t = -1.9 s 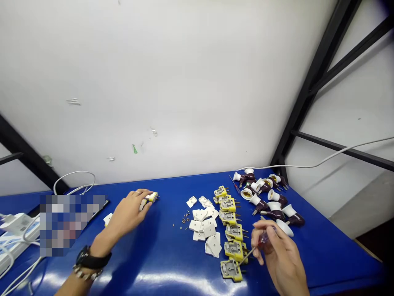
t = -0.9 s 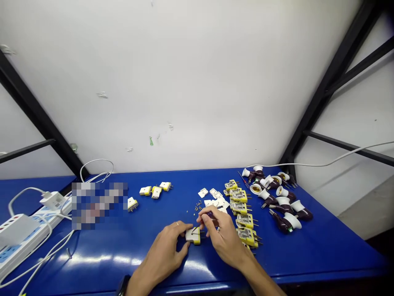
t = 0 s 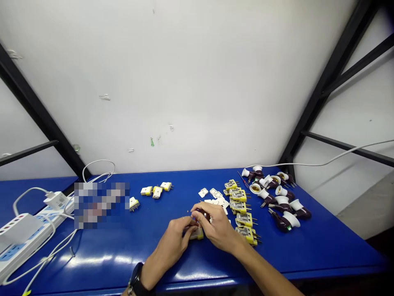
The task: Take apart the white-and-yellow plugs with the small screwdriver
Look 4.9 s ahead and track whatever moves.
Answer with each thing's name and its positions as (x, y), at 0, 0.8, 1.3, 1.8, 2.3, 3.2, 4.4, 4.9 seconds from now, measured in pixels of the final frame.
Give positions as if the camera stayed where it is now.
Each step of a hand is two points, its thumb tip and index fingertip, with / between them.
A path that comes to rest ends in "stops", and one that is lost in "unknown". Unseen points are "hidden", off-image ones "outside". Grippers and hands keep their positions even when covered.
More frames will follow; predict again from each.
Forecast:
small screwdriver: (201, 215) (196, 216) (196, 215) (198, 212) (208, 207) hidden hidden (277, 213)
white-and-yellow plug: (197, 234) (196, 232) (198, 233) (197, 233) (197, 229) (199, 237) (256, 215) (257, 215)
white-and-yellow plug: (158, 192) (158, 192) (158, 192) (158, 192) (158, 192) (158, 192) (158, 192) (161, 202)
white plug cover: (158, 191) (158, 191) (158, 191) (158, 191) (158, 191) (158, 191) (158, 191) (161, 202)
left hand: (193, 225)/(198, 232) (195, 222)/(199, 229) (199, 223)/(199, 222) (197, 223)/(201, 226) (194, 228)/(198, 225) (199, 241)/(204, 230) (157, 200)/(157, 190) (160, 207)/(167, 195)
right hand: (193, 211)/(189, 216) (193, 209)/(182, 209) (191, 208)/(185, 206) (194, 210)/(185, 204) (205, 203)/(199, 204) (205, 249)/(204, 234) (258, 218)/(257, 214) (273, 204)/(264, 199)

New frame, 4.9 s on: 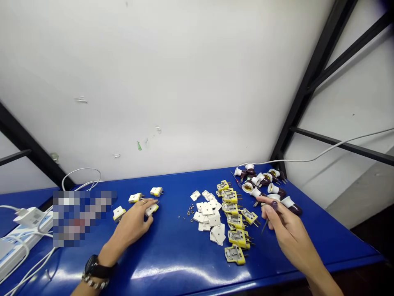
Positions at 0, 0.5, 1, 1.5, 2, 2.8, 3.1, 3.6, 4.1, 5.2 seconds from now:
small screwdriver: (268, 214) (199, 222) (191, 223) (190, 219) (188, 220) (197, 219) (195, 219) (191, 222) (192, 221) (195, 221)
white-and-yellow plug: (151, 209) (188, 238) stops
white plug cover: (150, 209) (186, 236) (186, 237) (186, 239) (186, 240) (186, 237) (186, 238) hidden hidden (186, 239)
left hand: (149, 214)/(157, 201) (182, 244)/(191, 225) (186, 236)/(191, 240) (188, 229)/(191, 232) (189, 228)/(192, 232) (187, 245)/(190, 229) (189, 243)/(192, 230) (191, 229)/(192, 233) (189, 229)/(189, 236) (188, 248)/(190, 224)
right hand: (264, 205)/(255, 199) (196, 216)/(191, 220) (186, 222)/(179, 222) (183, 216)/(180, 218) (183, 215)/(174, 207) (194, 209)/(190, 208) (188, 218)/(183, 215) (187, 218)/(180, 213) (182, 221)/(176, 209) (190, 216)/(185, 213)

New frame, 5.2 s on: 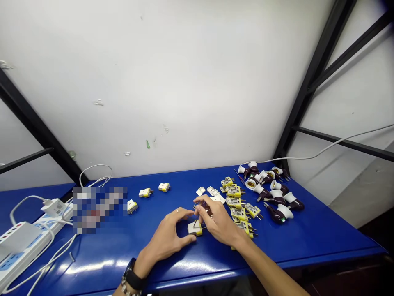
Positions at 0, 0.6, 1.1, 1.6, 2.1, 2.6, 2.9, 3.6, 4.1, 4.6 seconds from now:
small screwdriver: (202, 211) (192, 215) (194, 211) (204, 207) (217, 205) (224, 205) (231, 204) (235, 210) (233, 213) (244, 224)
white-and-yellow plug: (195, 229) (196, 232) (196, 231) (196, 228) (196, 228) (196, 228) (196, 228) (196, 228) (196, 228) (209, 190)
white plug cover: (194, 227) hidden hidden (195, 226) (186, 213) (193, 208) (205, 198) (211, 207) (209, 206) hidden
left hand: (195, 237)/(196, 216) (193, 228)/(196, 227) (196, 220)/(196, 226) (195, 232)/(198, 222) (191, 211)/(194, 211) (192, 197)/(192, 202) (205, 191)/(205, 197) (199, 210)/(213, 207) (191, 230)/(196, 218) (205, 191)/(205, 187)
right hand: (197, 206)/(192, 205) (191, 217)/(181, 211) (189, 213)/(183, 205) (200, 202)/(198, 205) (219, 196)/(214, 197) (226, 196)/(221, 198) (233, 195)/(228, 198) (236, 201)/(231, 204) (236, 205)/(230, 208) (246, 211)/(240, 215)

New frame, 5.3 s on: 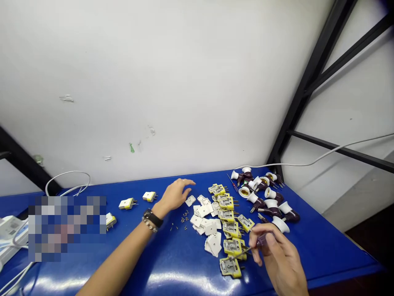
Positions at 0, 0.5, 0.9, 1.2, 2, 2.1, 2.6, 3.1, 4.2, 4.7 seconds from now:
small screwdriver: (256, 244) (245, 238) (197, 226) (187, 231) (185, 232) (184, 231) (185, 230) (182, 228) (184, 227) (192, 220)
white-and-yellow plug: (149, 197) (150, 202) (177, 244) (181, 248) (181, 249) (180, 251) (181, 252) (181, 251) (183, 250) (182, 247)
white plug cover: (148, 196) (149, 201) (175, 243) (180, 248) (180, 248) hidden hidden hidden hidden (181, 245)
left hand: (189, 189)/(195, 184) (147, 204)/(150, 199) (173, 250)/(177, 238) (178, 254)/(183, 242) (179, 255)/(184, 240) (180, 247)/(186, 241) (179, 237)/(182, 249) (181, 239)/(185, 244) (184, 238)/(184, 242) (183, 247)/(184, 243)
right hand: (267, 231)/(253, 233) (259, 228)/(245, 227) (194, 223)/(190, 220) (183, 227)/(178, 226) (181, 228)/(176, 226) (181, 230)/(173, 225) (178, 227)/(174, 228) (176, 226)/(166, 218) (177, 227)/(171, 213) (187, 217)/(182, 209)

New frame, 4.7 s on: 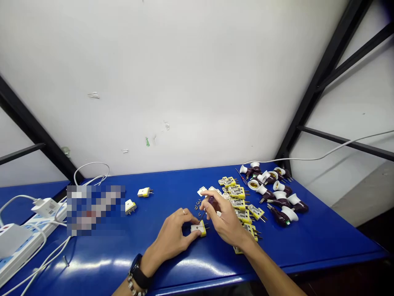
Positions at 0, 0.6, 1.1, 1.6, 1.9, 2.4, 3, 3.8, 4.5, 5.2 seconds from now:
small screwdriver: (209, 205) (218, 203) (226, 205) (229, 204) (235, 205) (246, 209) (270, 212) (290, 219) (266, 213) (232, 211)
white-and-yellow plug: (198, 229) (200, 230) (199, 229) (198, 229) (198, 229) (198, 229) (200, 227) (238, 221) (232, 220) hidden
white-and-yellow plug: (130, 206) (130, 206) (130, 206) (130, 206) (130, 206) (130, 206) (130, 206) (130, 206) (130, 207) (195, 233)
white plug cover: (197, 228) (198, 228) (199, 228) (197, 227) (197, 227) (202, 211) (219, 213) hidden hidden hidden
left hand: (198, 229)/(199, 226) (197, 225)/(198, 229) (195, 223)/(196, 228) (196, 208)/(197, 210) (192, 202)/(197, 202) (202, 216)/(203, 207) (197, 240)/(201, 222) (240, 228)/(246, 218) (138, 204)/(135, 198) (192, 241)/(202, 227)
right hand: (205, 202)/(199, 195) (214, 198)/(208, 192) (226, 196)/(220, 190) (227, 198)/(221, 192) (233, 199)/(227, 193) (246, 202)/(239, 196) (268, 205)/(261, 199) (295, 208)/(287, 202) (265, 207)/(260, 202) (229, 207)/(223, 201)

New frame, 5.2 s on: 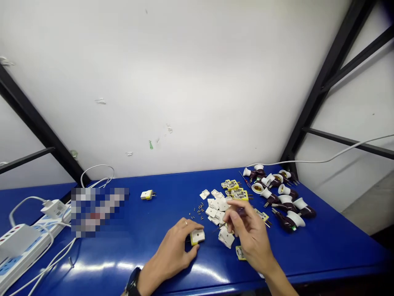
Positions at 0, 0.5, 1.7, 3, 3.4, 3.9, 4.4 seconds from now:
small screwdriver: (234, 215) (216, 221) (207, 221) (209, 215) (211, 215) (213, 216) (222, 209)
white-and-yellow plug: (198, 237) (203, 240) (209, 237) (209, 238) (209, 238) stops
left hand: (194, 246)/(205, 231) (200, 255)/(204, 225) (204, 228)/(209, 238) (207, 226)/(209, 231) (208, 226)/(208, 227) (209, 232)/(206, 224) (202, 226)/(205, 229)
right hand: (231, 210)/(225, 204) (213, 217)/(206, 213) (206, 219)/(195, 212) (202, 215)/(194, 207) (203, 214)/(197, 202) (208, 213)/(201, 210) (223, 202)/(219, 199)

